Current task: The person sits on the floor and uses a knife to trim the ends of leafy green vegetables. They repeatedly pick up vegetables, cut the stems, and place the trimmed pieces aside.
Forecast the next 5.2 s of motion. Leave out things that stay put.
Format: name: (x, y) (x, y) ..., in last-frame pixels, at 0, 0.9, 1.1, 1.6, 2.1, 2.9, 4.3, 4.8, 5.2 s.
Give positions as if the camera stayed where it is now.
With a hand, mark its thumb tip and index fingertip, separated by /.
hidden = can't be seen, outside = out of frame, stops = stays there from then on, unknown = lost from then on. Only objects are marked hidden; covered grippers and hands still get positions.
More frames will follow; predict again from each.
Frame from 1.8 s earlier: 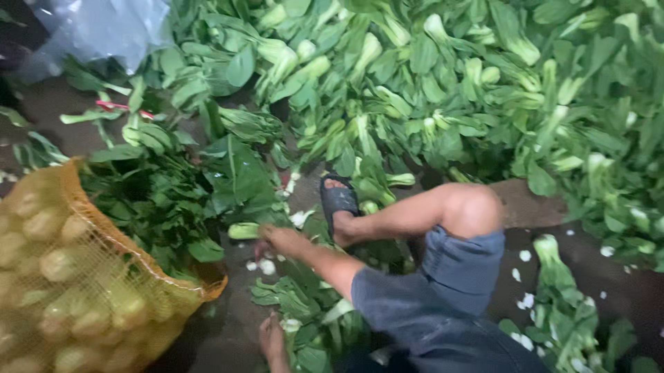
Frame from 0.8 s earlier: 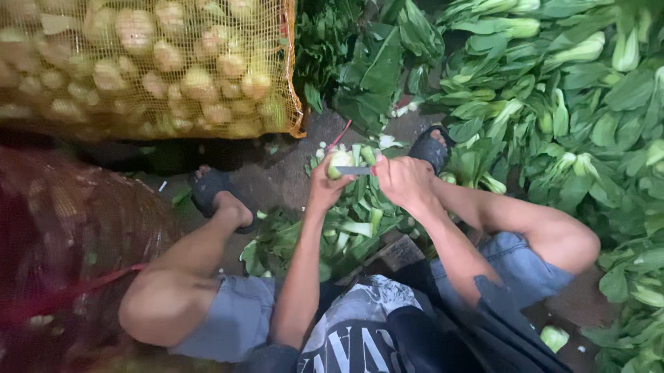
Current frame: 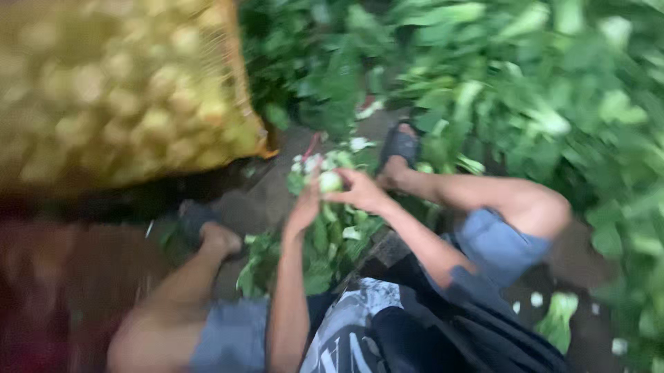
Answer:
red-handled knife: hidden hidden (557, 183) (508, 168) hidden hidden (534, 184) (447, 140) (327, 224)
bunch of bok choy: hidden hidden hidden (268, 21) (268, 21) (268, 21) (286, 46) (291, 188) (280, 185)
left hand: (310, 183)/(317, 174) (303, 211)/(287, 207) (280, 202)/(261, 196) (305, 101)/(268, 60) (275, 61)/(248, 40) (290, 73)/(256, 35) (290, 117)/(297, 103) (266, 223)/(268, 215) (237, 221)/(233, 221)

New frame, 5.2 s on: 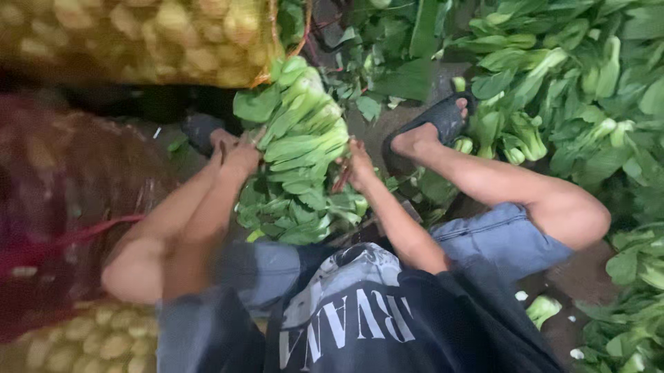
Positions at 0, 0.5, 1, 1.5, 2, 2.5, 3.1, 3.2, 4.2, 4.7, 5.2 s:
red-handled knife: (341, 176) (365, 175) (370, 163) (457, 150) (562, 135) (468, 148) (377, 161) (378, 161) (498, 117) (602, 196) (527, 181)
bok choy head: hidden (341, 148) (357, 155) (361, 166) (485, 138) (401, 162) (457, 165) (457, 167) (428, 144) (499, 179) hidden
bok choy head: hidden hidden hidden hidden (353, 162) (353, 152) (368, 148) (369, 149) (419, 117) (499, 149) hidden
left hand: (248, 150)/(244, 148) (347, 160)/(335, 133) (373, 172)/(364, 149) (358, 143)/(362, 130) (362, 166)/(346, 157) (367, 169)/(354, 139) (380, 173)/(366, 137) (381, 174)/(369, 143) (345, 163)/(338, 155) (313, 126)/(311, 121) (393, 153)/(395, 139)
right hand: (352, 135)/(345, 136) (364, 139)/(353, 138) (395, 151)/(391, 166) (409, 141)/(399, 142) (493, 138)/(514, 125) (395, 168)/(409, 154) (382, 172)/(395, 153) (387, 169)/(396, 150) (448, 128)/(451, 118) (536, 191)/(546, 183) (494, 166)/(491, 162)

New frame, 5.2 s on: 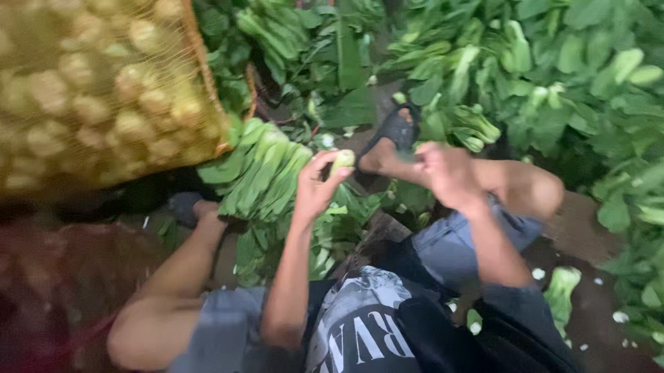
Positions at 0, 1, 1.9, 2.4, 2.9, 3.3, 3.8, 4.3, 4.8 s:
red-handled knife: (477, 158) (364, 171) (334, 175) (366, 152) (397, 130) (421, 117) (325, 174) (330, 168) (333, 163)
small bok choy: (342, 163) (375, 180) (353, 181) (376, 162) (394, 158) (417, 150) (345, 182) (341, 173) (340, 201)
bok choy head: hidden hidden (313, 171) (321, 172) (368, 174) (382, 183) (331, 184) (328, 202) (325, 217)
bok choy head: hidden hidden hidden hidden hidden (309, 165) (297, 179) (307, 182) (306, 191)
left hand: (347, 171)/(344, 158) (351, 171)/(356, 169) (331, 183)/(308, 159) (332, 179)/(315, 165) (320, 194)/(311, 193) (313, 171)/(303, 151) (318, 186)/(282, 164) (326, 190)/(298, 171) (292, 183)/(300, 177)
right hand: (439, 154)/(438, 152) (379, 168)/(381, 162) (346, 179)/(351, 173) (367, 165)/(371, 158) (376, 170)/(375, 150) (395, 166)/(389, 139) (334, 193)/(344, 175) (337, 183)/(346, 165) (325, 206)/(319, 184)

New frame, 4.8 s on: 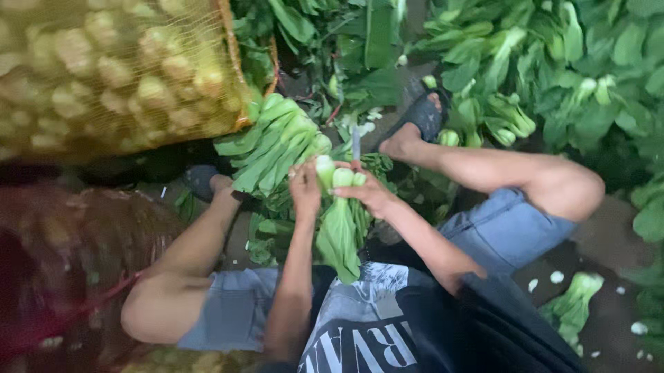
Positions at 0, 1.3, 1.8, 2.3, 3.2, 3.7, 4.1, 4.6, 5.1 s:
red-handled knife: (356, 147) hidden (365, 167) (373, 152) (345, 159) (324, 165) (371, 143) (438, 112) (514, 77)
small bok choy: hidden (360, 174) (345, 163) (344, 171) (396, 154) (346, 169) (387, 135) (445, 110) (455, 137)
large bok choy head: hidden hidden hidden hidden (305, 132) (309, 152) (322, 157) (411, 89) hidden
left hand: (312, 164)/(320, 159) (347, 175)/(347, 184) (355, 173)/(342, 152) (350, 172)/(353, 162) (317, 149)/(287, 121) (333, 176)/(296, 135) (338, 179)/(311, 140) (275, 182)/(266, 184) (339, 165)/(325, 136)
right hand: (343, 191)/(339, 167) (362, 173)/(377, 166) (383, 153)/(385, 166) (384, 153)/(383, 161) (379, 161)/(389, 152) (343, 174)/(348, 157) (367, 155)/(376, 136) (426, 116)/(430, 104) (455, 118)/(466, 106)

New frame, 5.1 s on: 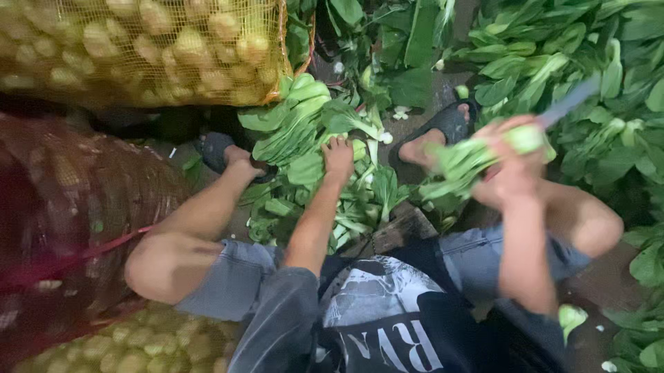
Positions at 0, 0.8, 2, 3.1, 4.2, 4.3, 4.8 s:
red-handled knife: (560, 107) (367, 163) hidden (356, 145) (386, 145) (391, 151) (479, 150)
small bok choy: (486, 155) (383, 172) hidden (372, 160) (373, 181) (382, 185) (447, 196)
large bok choy head: (342, 148) (354, 154) outside hidden hidden hidden hidden
large bok choy head: hidden hidden hidden (340, 130) (349, 185) (353, 194) (418, 198)
left hand: (354, 162)/(347, 130) (367, 177)/(355, 144) (326, 159)/(311, 152) (359, 154)/(339, 118) (321, 146)/(317, 140) (312, 157)/(297, 154) (313, 100)/(306, 73)
right hand: (490, 136)/(504, 127) (377, 170)/(386, 162) (456, 116)/(461, 106) (371, 159)/(379, 149) (365, 172)/(364, 162) (372, 173)/(367, 168) (468, 164)/(455, 164)

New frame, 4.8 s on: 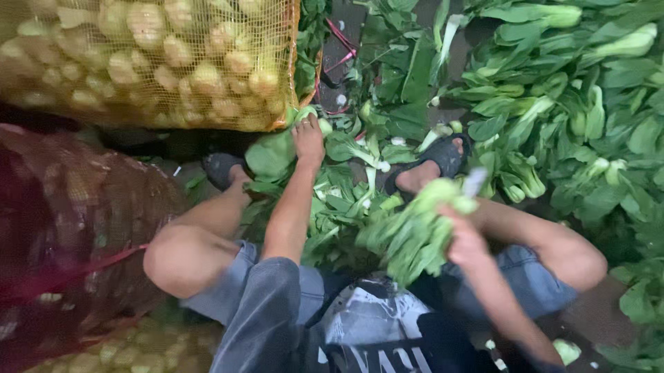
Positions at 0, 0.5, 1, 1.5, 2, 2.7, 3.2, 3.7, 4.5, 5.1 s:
red-handled knife: (472, 184) (416, 184) (347, 184) hidden hidden (652, 93) (497, 139) (368, 176) (503, 157) (629, 139)
small bok choy: (441, 228) (580, 148) (363, 197) (380, 186) (386, 190) (406, 185) (421, 182) (380, 188) (396, 195) hidden
large bok choy head: (413, 228) (538, 105) hidden hidden hidden hidden hidden hidden hidden hidden
large bok choy head: (311, 126) (329, 146) (335, 166) (348, 174) (360, 186) hidden hidden hidden hidden hidden
bok choy head: hidden hidden hidden (313, 152) (313, 152) (321, 151) (344, 166) (346, 170) (356, 178) hidden
left hand: (315, 130)/(310, 106) (341, 162)/(317, 133) (351, 193)/(322, 148) (360, 198)/(339, 160) (332, 160)/(349, 152) (323, 148)/(312, 145) (350, 181)/(343, 152) (366, 193)/(347, 162) (361, 173)/(360, 155) (329, 147)/(320, 131)
right hand: (461, 198)/(449, 197) (461, 143)/(451, 145) (361, 199)/(372, 188) (385, 186)/(388, 171) (363, 198)/(370, 178) (397, 175)/(404, 167) (406, 188)/(415, 179) (377, 190)/(386, 181) (387, 197)/(397, 177) (390, 169)/(395, 157)

